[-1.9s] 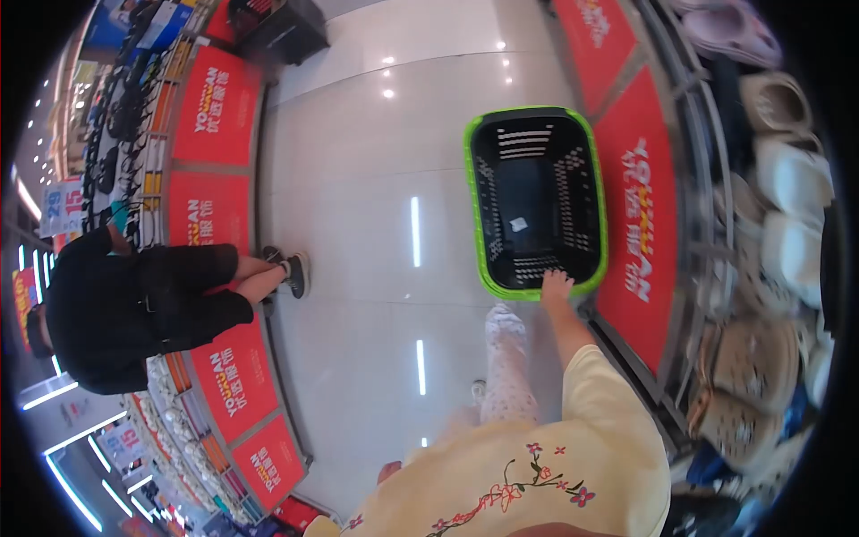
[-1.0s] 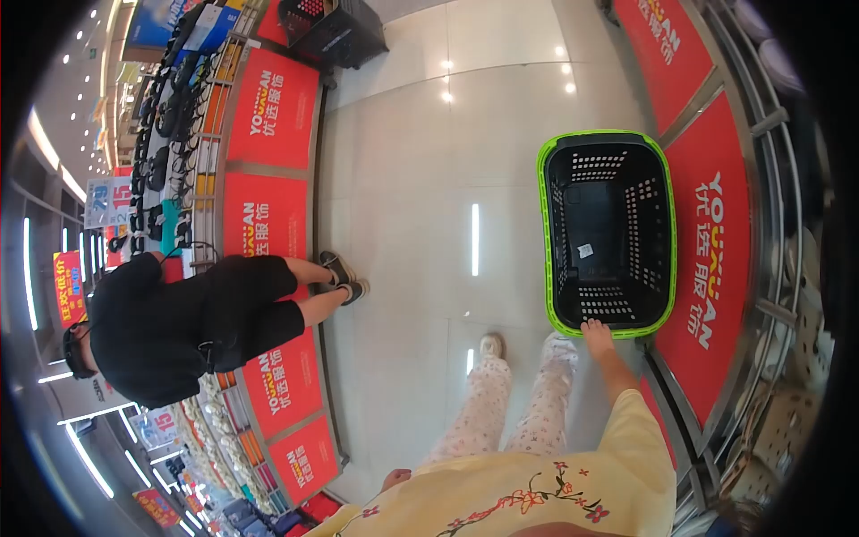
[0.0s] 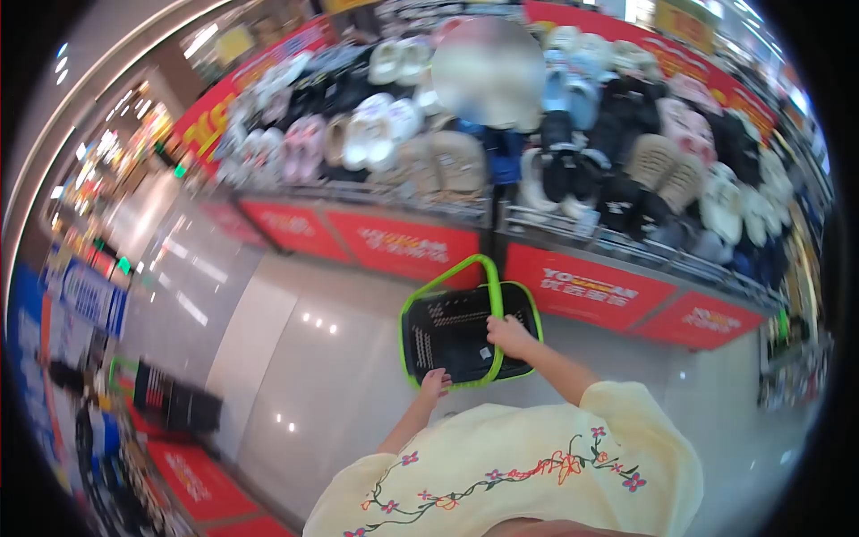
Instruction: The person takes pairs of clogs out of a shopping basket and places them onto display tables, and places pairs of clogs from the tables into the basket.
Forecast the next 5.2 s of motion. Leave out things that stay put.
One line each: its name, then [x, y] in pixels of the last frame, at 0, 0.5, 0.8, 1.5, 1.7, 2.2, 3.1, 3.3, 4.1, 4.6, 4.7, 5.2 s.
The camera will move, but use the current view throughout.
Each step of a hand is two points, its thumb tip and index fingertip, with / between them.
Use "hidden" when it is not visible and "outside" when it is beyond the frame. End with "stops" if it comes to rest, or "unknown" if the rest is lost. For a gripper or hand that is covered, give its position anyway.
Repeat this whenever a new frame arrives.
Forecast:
black shopping basket with green rim and handle: [467, 333] [574, 365] [579, 367] [559, 353] [568, 354] [606, 376] [695, 402] [705, 393] [755, 362] [774, 368] [777, 368] [785, 354]
left hand: [442, 368]/[443, 370] [522, 304]/[528, 312] [488, 311]/[485, 312] [484, 318]/[489, 318] [494, 326]/[495, 328] [518, 358]/[514, 358] [625, 342]/[623, 342] [638, 333]/[636, 335] [711, 317]/[710, 318] [736, 394]/[732, 393] [745, 403]/[740, 403] [772, 407]/[764, 410]
right hand: [498, 342]/[497, 343] [541, 426]/[543, 421] [549, 445]/[546, 434] [552, 433]/[552, 430] [561, 438]/[564, 436] [595, 455]/[603, 459] [624, 455]/[626, 451] [631, 438]/[630, 432] [716, 392]/[718, 395] [753, 450]/[755, 447] [761, 452]/[764, 448] [784, 437]/[786, 435]

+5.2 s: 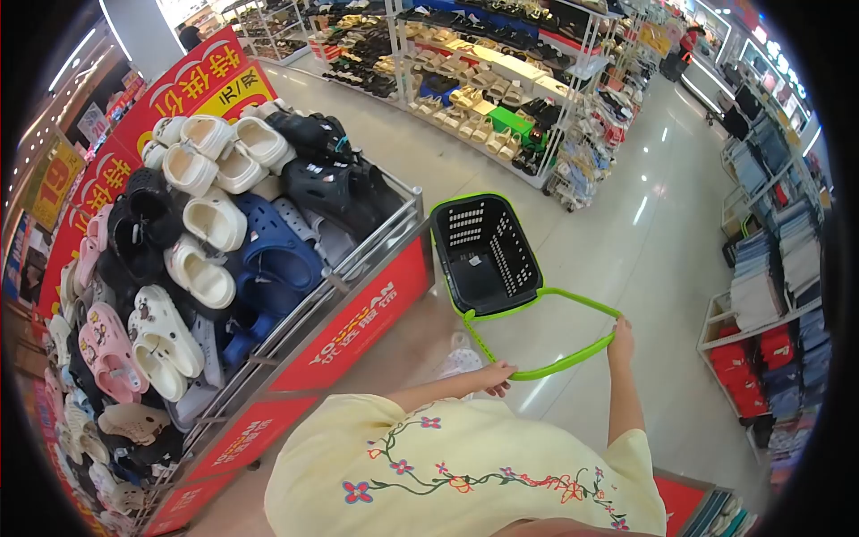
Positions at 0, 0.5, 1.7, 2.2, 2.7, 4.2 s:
black shopping basket with green rim and handle: [485, 256] [481, 190] [405, 89] [369, 71] [334, 67] [276, 67]
left hand: [519, 368]/[512, 373] [543, 286]/[533, 289] [450, 132]/[441, 134] [404, 100]/[399, 103] [361, 86]/[360, 88] [303, 73]/[300, 74]
right hand: [617, 328]/[619, 319] [610, 219]/[609, 218] [486, 93]/[483, 89] [434, 62]/[437, 61] [386, 57]/[388, 58] [309, 43]/[310, 42]

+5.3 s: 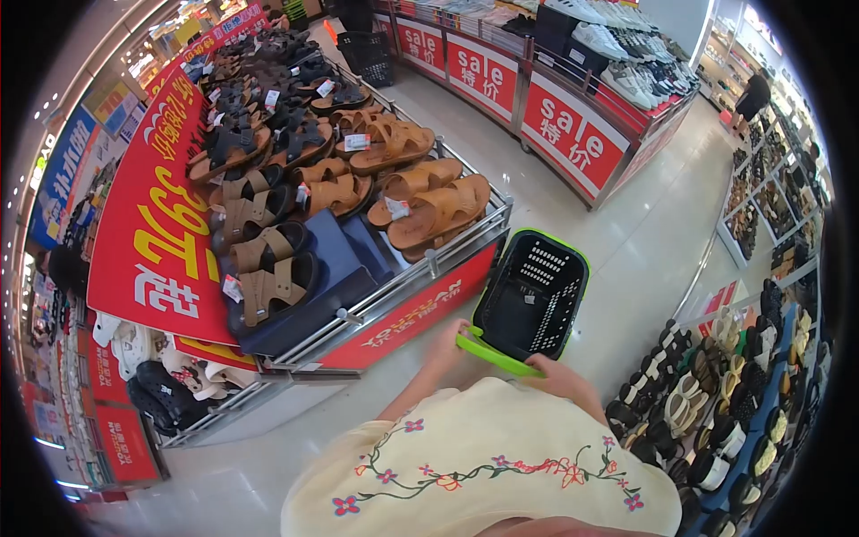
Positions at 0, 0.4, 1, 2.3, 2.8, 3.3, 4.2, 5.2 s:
black shopping basket with green rim and handle: [530, 298] [504, 317] [501, 333] [350, 453] [298, 471] [269, 476] [224, 496] [186, 469]
left hand: [465, 334]/[466, 327] [427, 341]/[429, 334] [420, 401]/[421, 400] [367, 532]/[374, 523] [319, 510]/[330, 500] [283, 509]/[284, 500] [237, 530]/[238, 524] [198, 508]/[204, 506]
right hand: [525, 375]/[534, 365] [457, 394]/[467, 381] [532, 317]/[533, 302] [355, 421]/[362, 417] [286, 459]/[291, 458] [264, 476]/[269, 473] [224, 507]/[221, 497] [189, 493]/[189, 484]

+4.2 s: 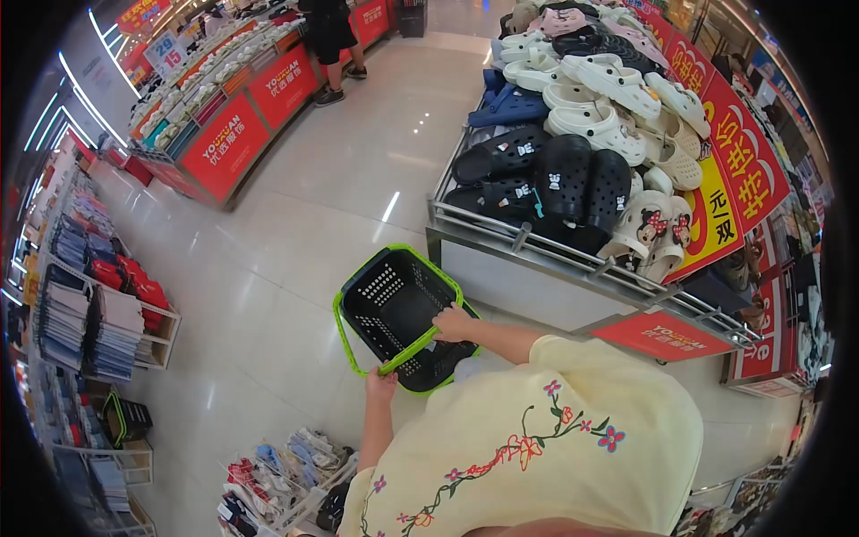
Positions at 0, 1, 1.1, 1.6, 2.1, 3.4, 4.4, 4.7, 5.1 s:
black shopping basket with green rim and handle: [405, 318] [353, 226] [349, 216] [348, 170] [369, 154] [433, 126] [378, 22] stops
pair of white clogs with orange cartoon charms: [608, 82] [608, 82] [608, 82] [608, 82] [608, 82] [608, 82] [612, 79] [600, 71] [503, 31]
left hand: [373, 366]/[384, 362] [331, 295]/[333, 298] [325, 278]/[323, 284] [313, 222]/[320, 226] [289, 231]/[293, 238] [334, 181]/[331, 186] [404, 108]/[408, 112] [405, 99]/[409, 101] [438, 47]/[450, 54]
right hand: [435, 339]/[440, 325] [364, 274]/[374, 266] [358, 264]/[369, 257] [369, 226]/[383, 225] [394, 212]/[399, 210] [410, 170]/[412, 173] [596, 70]/[608, 77] [589, 65]/[598, 67] [476, 42]/[483, 40]

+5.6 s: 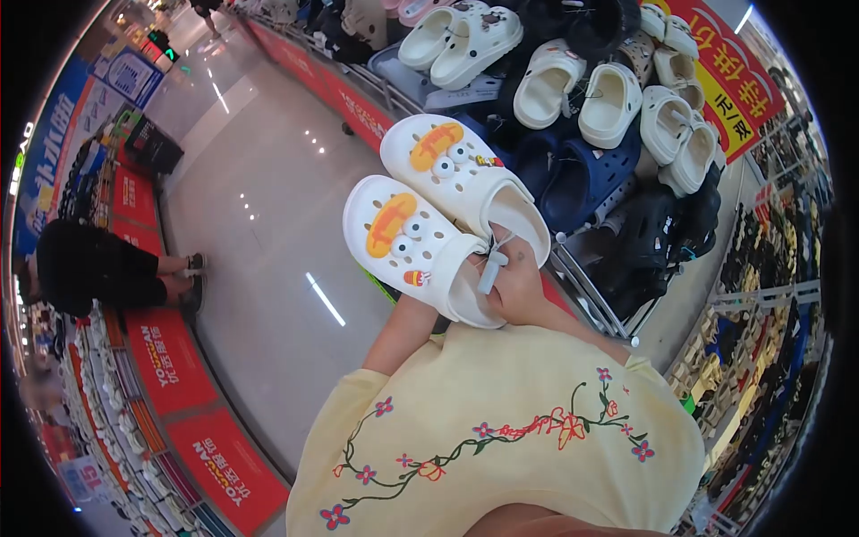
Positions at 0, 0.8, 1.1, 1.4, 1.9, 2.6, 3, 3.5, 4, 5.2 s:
pair of white clogs with orange cartoon charms: [443, 217] [478, 188] [486, 195] [491, 196] [477, 216] [445, 286] [428, 269] [414, 260] stops
left hand: [428, 210]/[452, 181] [522, 248]/[486, 192] [534, 275]/[533, 226] [528, 276]/[536, 225] [470, 262]/[457, 221] [399, 339]/[398, 334] [410, 381]/[412, 380] [409, 362]/[410, 358] [402, 351]/[405, 347] [365, 278]/[364, 276]
right hand: [473, 264]/[474, 241] [514, 208]/[501, 182] [524, 212]/[501, 193] [523, 211]/[498, 195] [493, 215]/[469, 209] [446, 290]/[442, 285] [449, 283]/[449, 277] [522, 304]/[525, 308] [479, 276]/[479, 277] [450, 64]/[492, 51]

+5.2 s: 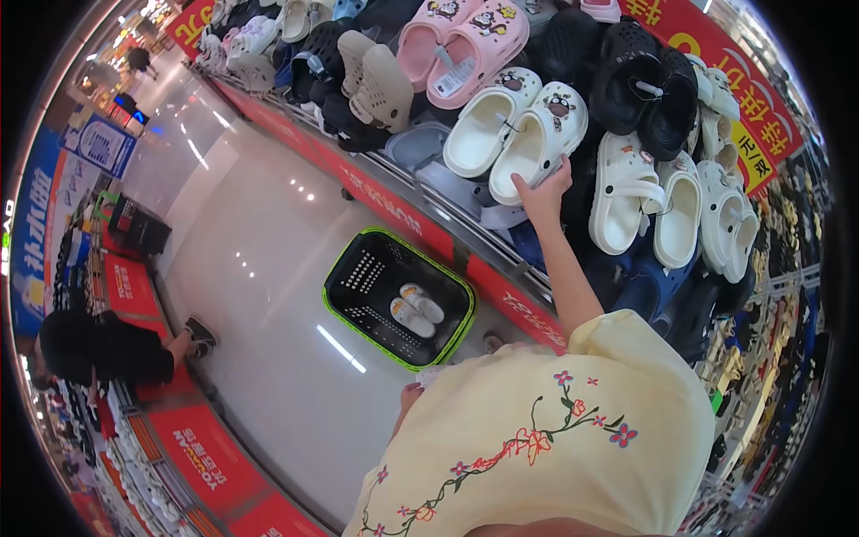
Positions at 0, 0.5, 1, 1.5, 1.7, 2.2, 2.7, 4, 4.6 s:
pair of white clogs with black and brown cartoon charms: [515, 132] [522, 147] [415, 164] [372, 144] [365, 136] [324, 148] [291, 189] [288, 200] [329, 169]
left hand: [421, 387]/[419, 383] [347, 358]/[350, 354] [339, 217]/[310, 182] [345, 163]/[321, 147] [339, 162]/[319, 142] [291, 194]/[268, 188] [270, 231]/[250, 229] [285, 244]/[251, 230] [273, 243]/[281, 229]
right hand: [517, 178]/[566, 157] [551, 189]/[577, 184] [489, 211]/[511, 178] [450, 164]/[456, 133] [443, 144]/[445, 119] [410, 145]/[411, 120] [362, 187]/[363, 156] [356, 200]/[355, 169] [344, 212]/[333, 210]

